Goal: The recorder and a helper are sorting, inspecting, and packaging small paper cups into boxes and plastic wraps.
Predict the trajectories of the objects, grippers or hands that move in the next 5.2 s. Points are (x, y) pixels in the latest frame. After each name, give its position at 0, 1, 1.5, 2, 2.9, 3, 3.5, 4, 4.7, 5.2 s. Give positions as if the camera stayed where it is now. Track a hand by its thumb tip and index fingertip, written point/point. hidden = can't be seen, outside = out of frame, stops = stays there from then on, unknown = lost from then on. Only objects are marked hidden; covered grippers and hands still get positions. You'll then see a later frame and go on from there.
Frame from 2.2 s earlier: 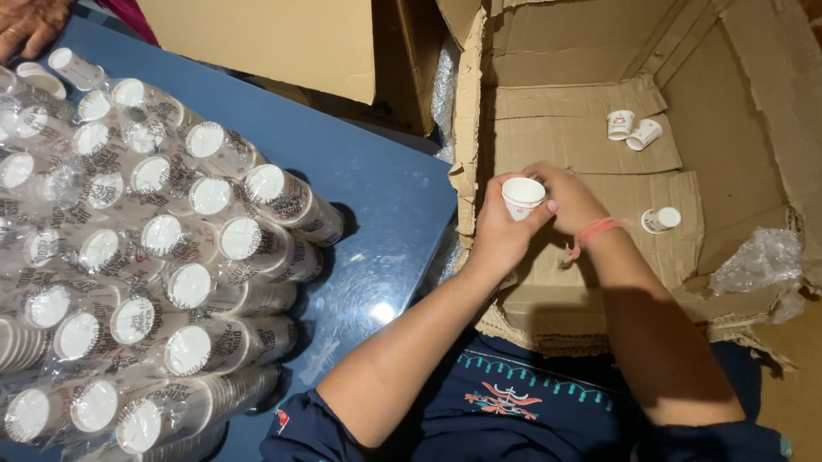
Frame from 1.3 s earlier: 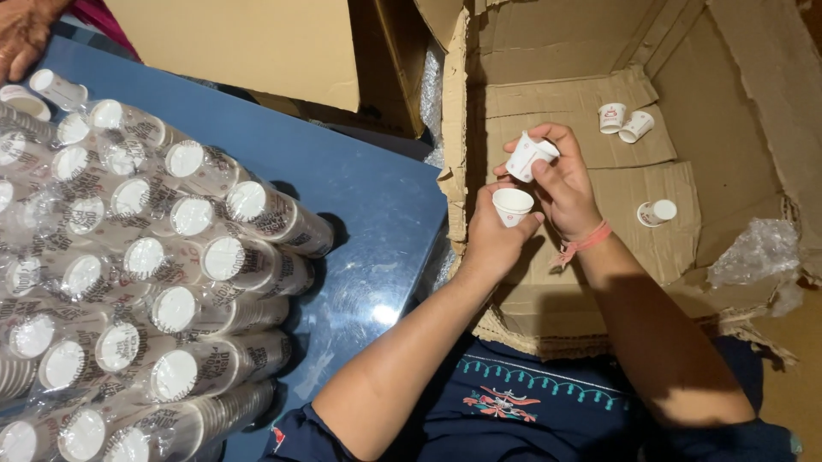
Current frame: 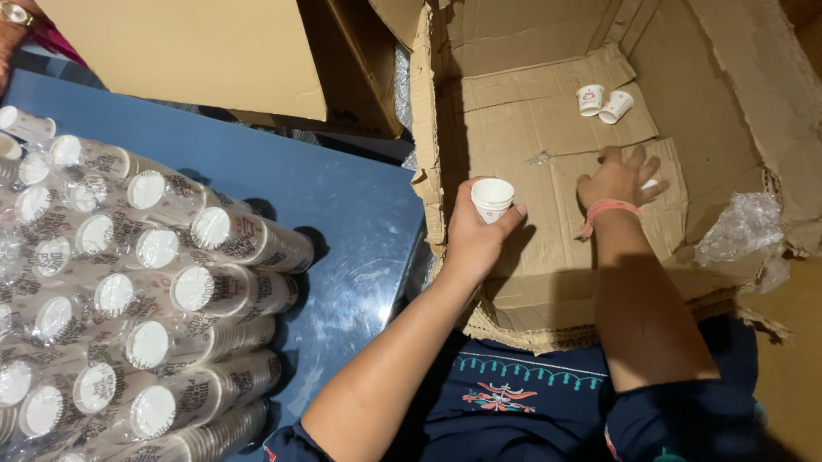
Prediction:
stack of nested paper cups: (492, 199) (494, 202) (496, 203) (499, 204) (505, 207) (504, 206) (510, 204) (503, 215) (507, 212) (522, 217)
small white paper cup: (649, 186) (580, 185) (550, 184) (517, 163) hidden hidden hidden hidden hidden hidden
small white paper cup: (591, 100) (591, 100) (591, 100) (591, 100) (591, 100) (591, 100) (580, 85) (562, 109) (559, 158) (564, 204)
small white paper cup: (616, 107) (616, 107) (616, 107) (616, 107) (616, 107) (616, 107) hidden hidden (611, 185) (586, 223)
left hand: (521, 209)/(493, 186) (521, 211)/(495, 187) (522, 211)/(495, 189) (523, 214)/(496, 189) (530, 221)/(503, 195) (529, 221)/(503, 195) (527, 222)/(500, 191) (526, 238)/(501, 200) (526, 231)/(501, 195) (535, 239)/(518, 194)
right hand: (577, 182)/(596, 155) (586, 203)/(597, 196) (558, 168)/(562, 166) (554, 132)/(553, 129) (569, 129)/(568, 127) (555, 168)/(559, 162) (583, 110)/(596, 81) (569, 130)/(581, 110) (580, 175)/(580, 161) (575, 211)/(572, 195)

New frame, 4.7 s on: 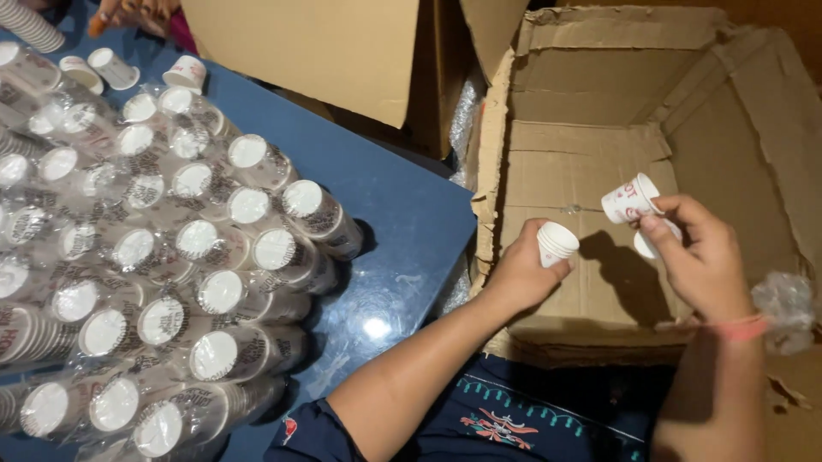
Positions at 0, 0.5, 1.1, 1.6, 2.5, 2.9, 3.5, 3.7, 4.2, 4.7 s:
stack of nested paper cups: (556, 243) (570, 250) (577, 251) (576, 262) (570, 256) (580, 249) (583, 259) (594, 249) (586, 255) (571, 254)
small white paper cup: (629, 200) (647, 236) hidden hidden hidden hidden hidden hidden hidden hidden
small white paper cup: (655, 239) (634, 267) (686, 266) (615, 259) (605, 245) hidden hidden hidden hidden hidden
left hand: (572, 263)/(552, 227) (579, 272)/(570, 228) (582, 275)/(575, 233) (587, 285)/(585, 243) (591, 281)/(578, 238) (592, 277)/(575, 235) (582, 278)/(556, 198) (589, 271)/(543, 189) (593, 274)/(594, 221) (576, 277)/(575, 210)
right hand: (634, 222)/(634, 211) (628, 252)/(627, 237) (644, 266)/(655, 242) (629, 252)/(645, 215) (629, 248)/(642, 237) (637, 246)/(644, 247) (584, 275)/(583, 238) (595, 270)/(603, 230) (597, 264)/(587, 221) (623, 256)/(617, 204)

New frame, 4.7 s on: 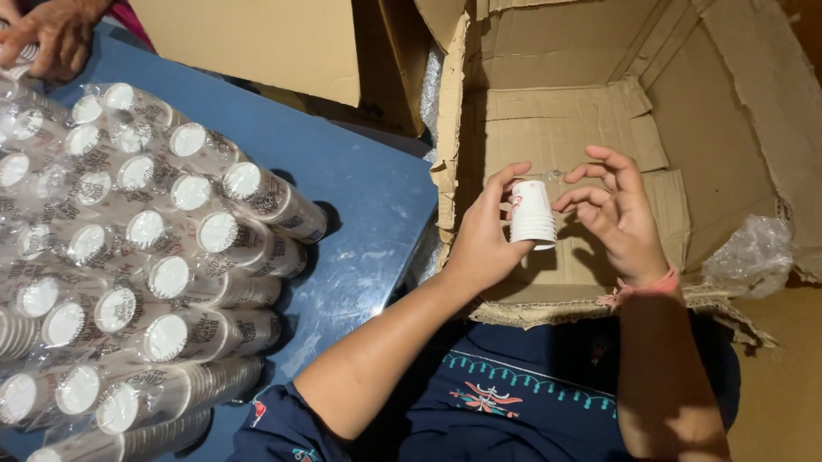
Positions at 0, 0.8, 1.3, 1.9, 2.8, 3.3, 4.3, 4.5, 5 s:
stack of nested paper cups: (530, 214) (536, 221) (541, 195) (393, 218) (372, 193) (387, 125) (382, 128) (364, 139) (379, 138)
large cardboard box of loose cups: (263, 45) (263, 45) (263, 45) (263, 45) (263, 45) (263, 45) outside outside outside
left hand: (538, 237)/(530, 168) (552, 250)/(538, 178) (544, 234)/(521, 162) (417, 226)/(394, 177) (394, 203)/(348, 161) (410, 145)/(366, 93) (405, 122)/(344, 101) (401, 115)/(309, 104) (390, 116)/(326, 83)
right hand: (582, 210)/(578, 158) (547, 264)/(544, 187) (549, 232)/(555, 173) (540, 236)/(546, 190) (515, 257)/(506, 232) (514, 254)/(503, 233) (306, 24)/(331, 9) (315, 63)/(336, 58) (347, 113)/(361, 108)

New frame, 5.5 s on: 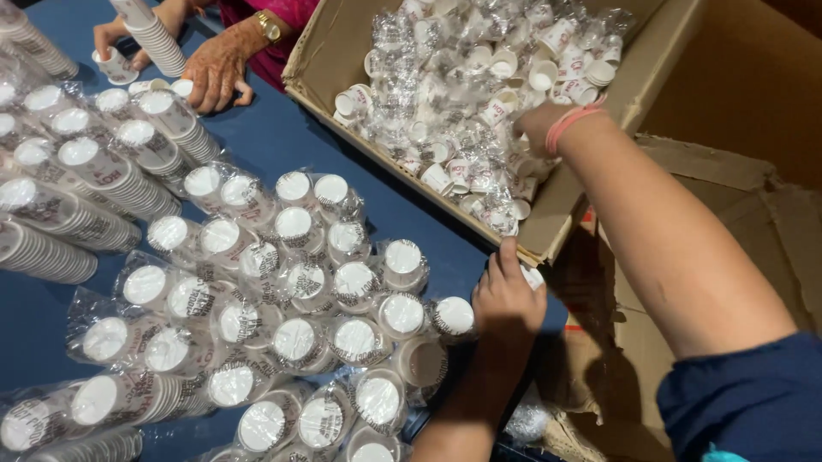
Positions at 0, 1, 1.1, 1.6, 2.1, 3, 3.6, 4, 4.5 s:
stack of nested paper cups: (532, 276) (536, 280) (534, 280) (542, 286) (537, 287) (539, 274) (592, 355) (656, 423) (689, 400)
large cardboard box of loose cups: (482, 103) (485, 120) (487, 119) (480, 128) (471, 128) (544, 114) (756, 218) stops
small white paper cup: hidden hidden hidden hidden hidden (699, 269) (704, 424) (675, 412) (732, 405)
small white paper cup: hidden hidden hidden hidden hidden (708, 335) (681, 434) stops
small white paper cup: hidden hidden hidden hidden hidden (725, 310) outside stops
left hand: (543, 286)/(506, 236) (543, 281)/(520, 237) (543, 281)/(519, 236) (549, 286)/(527, 244) (542, 281)/(524, 245) (554, 271)/(519, 223) (603, 351)/(594, 306) (661, 434)/(675, 369) (683, 416)/(705, 340)
right hand: (546, 160)/(523, 146) (524, 164)/(518, 154) (521, 165)/(520, 160) (563, 183)/(564, 164) (564, 199)/(572, 193) (698, 291)/(716, 278) (702, 422)/(710, 393) (683, 410)/(685, 393) (745, 414)/(744, 396)

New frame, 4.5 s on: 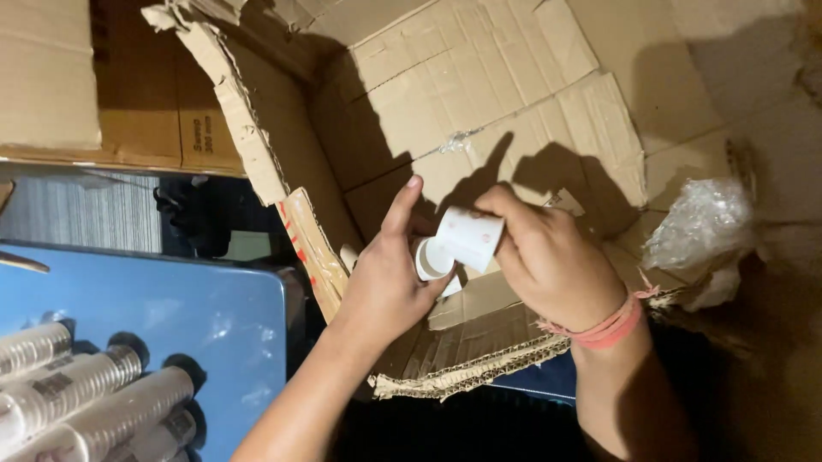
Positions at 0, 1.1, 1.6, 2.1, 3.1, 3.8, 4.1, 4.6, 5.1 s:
stack of nested paper cups: (433, 259) (424, 265) (426, 255) (420, 246) (479, 212) (580, 184) (483, 265) (448, 275) (439, 260)
small white paper cup: (469, 239) (490, 218) (454, 253) (415, 224) hidden hidden hidden hidden hidden
small white paper cup: (451, 285) (451, 285) (451, 285) (451, 285) hidden (437, 220) (389, 244) (386, 231) (393, 231)
left hand: (452, 271)/(408, 177) (463, 267)/(417, 178) (471, 270)/(374, 164) (461, 293)/(363, 157) (451, 281)/(440, 274) (410, 217)/(433, 218) (354, 225)/(363, 221) (368, 211)/(365, 209) (388, 214)/(389, 209)
right hand: (493, 236)/(478, 217) (461, 264)/(465, 201) (455, 274)/(451, 215) (437, 297)/(429, 191) (472, 222)/(490, 157) (581, 176)/(561, 130) (482, 262)/(455, 195) (435, 278)/(422, 221) (441, 256)/(433, 234)

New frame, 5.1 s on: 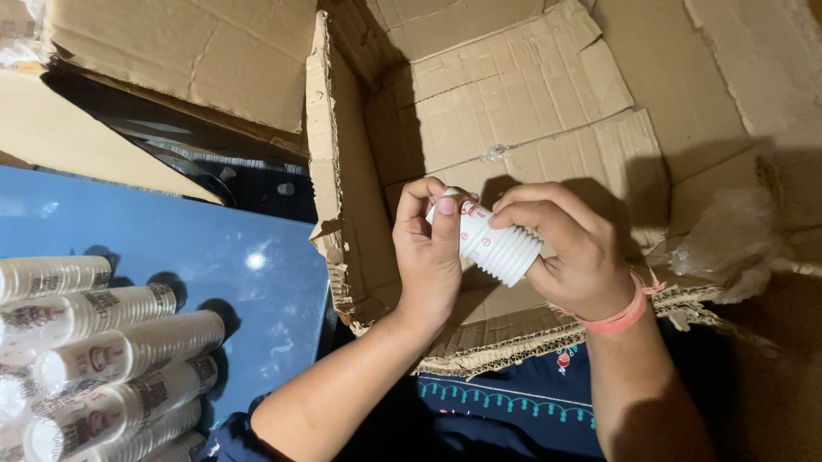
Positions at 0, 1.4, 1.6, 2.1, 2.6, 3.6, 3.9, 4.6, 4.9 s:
stack of nested paper cups: (496, 245) (505, 237) (513, 226) (447, 208) (459, 205) (471, 170) (483, 179) (510, 210) (499, 206)
small white paper cup: (597, 260) (597, 260) (597, 260) (597, 260) (571, 214) (535, 149) (566, 203) (608, 201) (573, 197)
left hand: (454, 200)/(452, 198) (473, 202)/(478, 190) (520, 238)/(496, 183) (488, 233)/(412, 164) (473, 213)/(450, 169) (482, 183)/(462, 156) (471, 182)/(462, 157) (524, 224)/(501, 189) (510, 215)/(490, 173)
right hand: (498, 242)/(498, 217) (505, 238)/(512, 211) (519, 229)/(517, 198) (559, 218)/(555, 177) (562, 237)/(559, 210) (515, 189)/(507, 165) (606, 190)/(583, 153) (665, 171)/(636, 139) (568, 206)/(581, 147)

